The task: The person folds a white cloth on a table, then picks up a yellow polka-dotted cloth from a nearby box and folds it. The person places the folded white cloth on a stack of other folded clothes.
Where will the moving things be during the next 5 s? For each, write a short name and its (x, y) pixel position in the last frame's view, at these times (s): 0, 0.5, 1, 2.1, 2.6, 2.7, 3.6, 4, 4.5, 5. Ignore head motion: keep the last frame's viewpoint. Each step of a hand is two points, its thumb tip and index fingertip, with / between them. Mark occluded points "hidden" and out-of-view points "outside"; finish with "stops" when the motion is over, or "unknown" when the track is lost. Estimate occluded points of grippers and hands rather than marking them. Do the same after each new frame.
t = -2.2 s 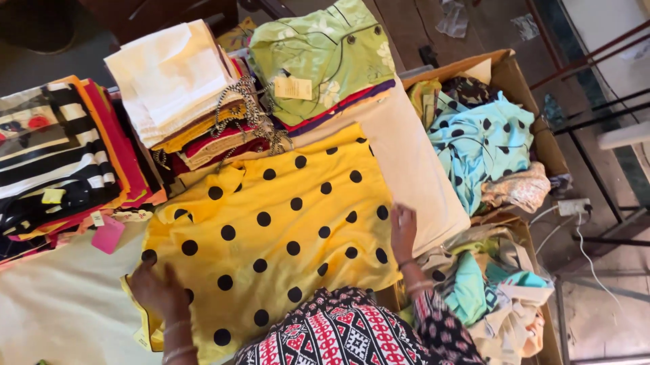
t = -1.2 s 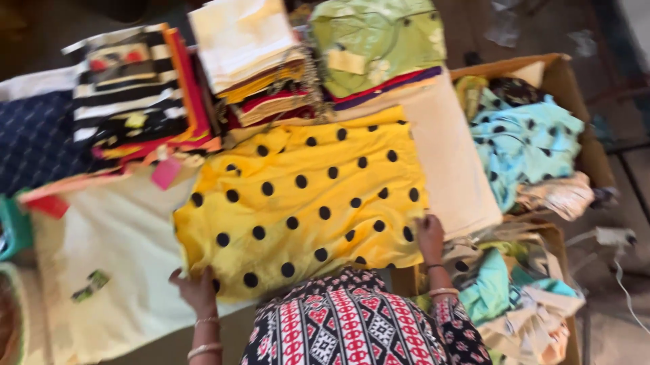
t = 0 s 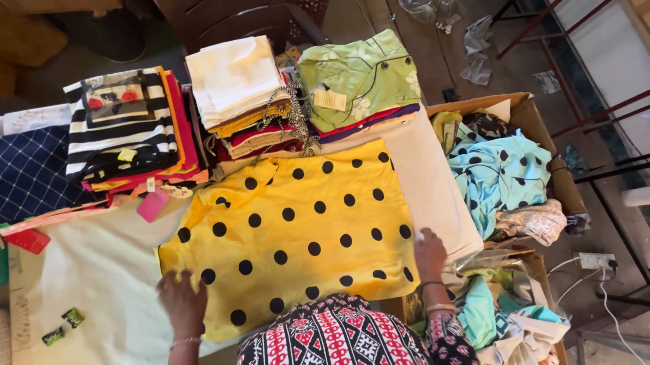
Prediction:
yellow polka-dot shirt: (292, 235) (290, 233) (292, 230) (287, 236) (295, 238) (296, 240) (296, 237) (301, 255) (301, 258) (305, 258)
left hand: (205, 282)/(192, 271) (279, 237)/(274, 214) (282, 237)/(276, 213) (279, 239)/(269, 214) (211, 238)/(196, 225) (221, 231)/(216, 214) (206, 199)/(205, 197) (197, 270)/(199, 263) (224, 277)/(218, 265) (199, 271)/(190, 265)
right hand: (416, 240)/(418, 230) (340, 212)/(349, 190) (361, 154)/(360, 145) (370, 171)/(381, 155) (390, 190)/(398, 172) (392, 178)/(398, 162) (380, 171)/(382, 163) (399, 222)/(395, 215) (408, 216)/(404, 211) (402, 220)/(403, 217)

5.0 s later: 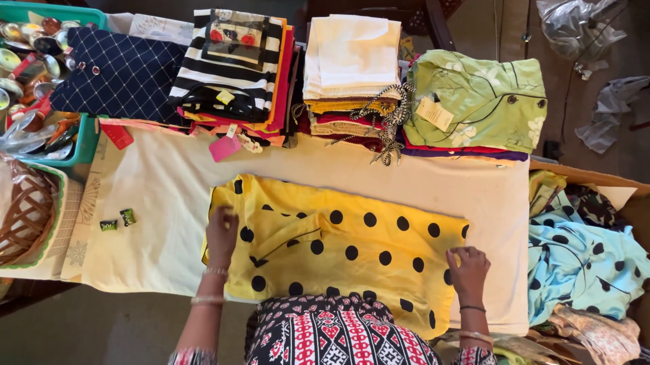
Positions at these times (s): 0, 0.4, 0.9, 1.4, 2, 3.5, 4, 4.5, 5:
left hand: (237, 218)/(231, 209) (234, 183)/(233, 168) (279, 245)/(264, 221) (259, 244)/(260, 238) (259, 220)/(251, 218) (254, 233)/(247, 238) (260, 224)/(256, 215) (240, 181)/(239, 175) (277, 201)/(271, 187)
right hand: (447, 254)/(449, 252) (445, 240)/(455, 228) (429, 260)/(437, 246) (450, 261)/(448, 254) (452, 240)/(461, 231) (426, 224)/(431, 215) (427, 224)/(433, 215) (427, 224)/(434, 214) (428, 220)/(437, 211)

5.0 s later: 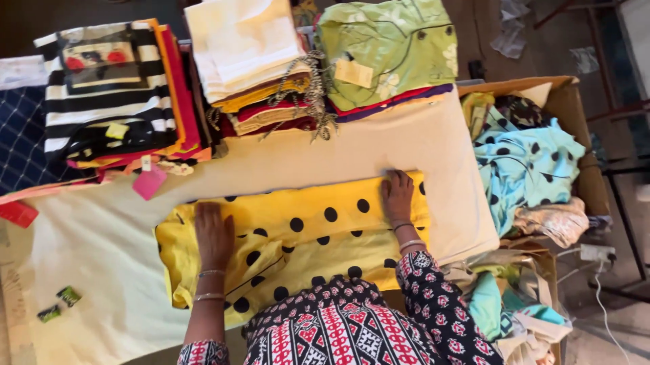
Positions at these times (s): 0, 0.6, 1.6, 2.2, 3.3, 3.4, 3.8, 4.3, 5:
yellow polka-dot shirt: (297, 241) (291, 240) (308, 242) (303, 247) (312, 241) (313, 243) (305, 243) (299, 240) (304, 228)
left hand: (228, 217)/(216, 205) (228, 212)/(202, 191) (241, 307)/(232, 285) (227, 254)/(213, 238) (214, 204)/(208, 201) (211, 201)/(204, 201) (229, 219)/(228, 218) (248, 219)/(225, 197) (304, 222)/(299, 196)
right hand: (384, 182)/(389, 170) (360, 193)/(377, 169) (301, 271)/(292, 259) (275, 244)/(273, 238) (296, 241)/(288, 227) (297, 238)/(290, 224) (284, 245)/(282, 221) (293, 252)/(288, 224) (419, 229)/(429, 214)

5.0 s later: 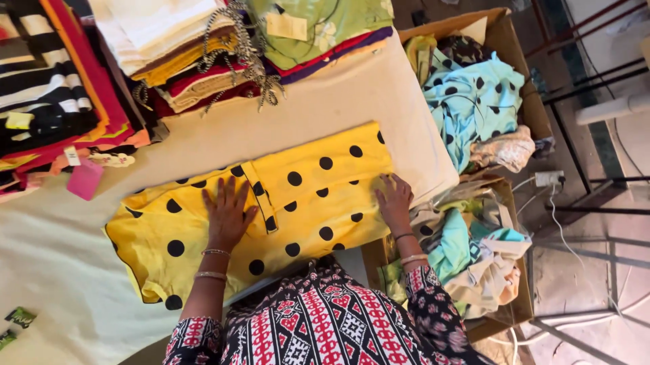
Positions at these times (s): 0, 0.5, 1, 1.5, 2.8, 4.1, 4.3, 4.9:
yellow polka-dot shirt: (259, 213) (263, 217) (265, 219) (249, 199) (241, 186) (247, 196) (247, 198) (247, 182)
left hand: (256, 206)/(246, 181) (196, 193)/(180, 173) (180, 212)/(167, 203) (151, 176)/(137, 163) (175, 276)/(140, 282) (174, 283)/(169, 279) (193, 289)/(189, 287) (329, 186)/(329, 159)
right hand: (376, 191)/(382, 174) (385, 173)/(391, 160) (354, 142)/(353, 133) (337, 104)/(336, 98) (362, 197)/(370, 183) (405, 214)/(405, 209) (404, 213)/(403, 208) (387, 199)/(401, 189)

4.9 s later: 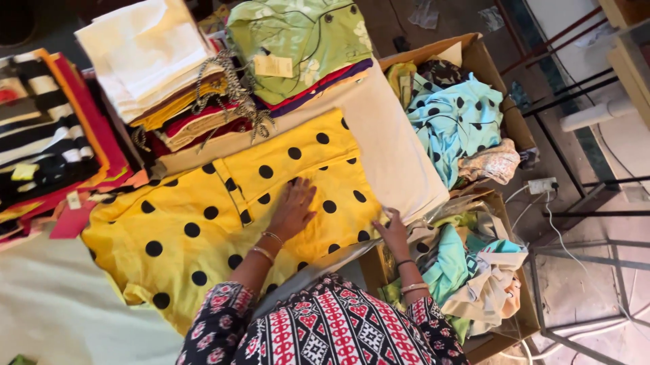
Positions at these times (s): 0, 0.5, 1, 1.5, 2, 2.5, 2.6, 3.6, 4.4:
yellow polka-dot shirt: (236, 215) (230, 221) (228, 220) (227, 220) (226, 221) (228, 218) (228, 217) (226, 220) (223, 220)
left hand: (315, 213)/(313, 187) (310, 223)/(313, 198) (309, 239)/(306, 202) (313, 241)/(310, 201) (322, 233)/(324, 200) (323, 231)/(323, 199) (324, 230)/(323, 198) (323, 230)/(325, 198) (329, 231)/(336, 207)
right hand: (375, 221)/(388, 210) (365, 203)/(361, 198) (359, 170)/(362, 166) (353, 170)/(361, 157) (363, 171)/(357, 163) (365, 195)/(373, 197) (370, 191)/(380, 195) (350, 160)/(350, 147) (344, 217)/(345, 200)

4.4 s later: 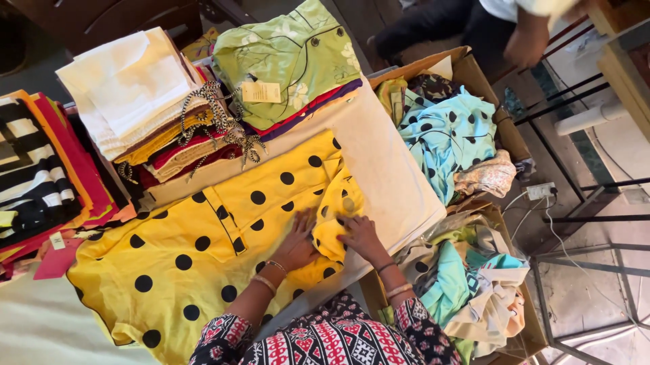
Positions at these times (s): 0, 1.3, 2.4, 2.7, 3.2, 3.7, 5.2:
yellow polka-dot shirt: (215, 246) (232, 252) (215, 240) (211, 240) stops
left hand: (324, 253)/(330, 228) outside (123, 292)/(105, 287) (168, 301)/(140, 287) (166, 291)/(162, 271) (167, 284)/(166, 270) (193, 272)/(174, 257)
right hand: (339, 238)/(339, 220) (367, 262)/(369, 237) (329, 180)/(335, 171) (342, 183)/(346, 175) (342, 175)/(347, 168) (336, 196)/(338, 182) (327, 150)/(331, 145)

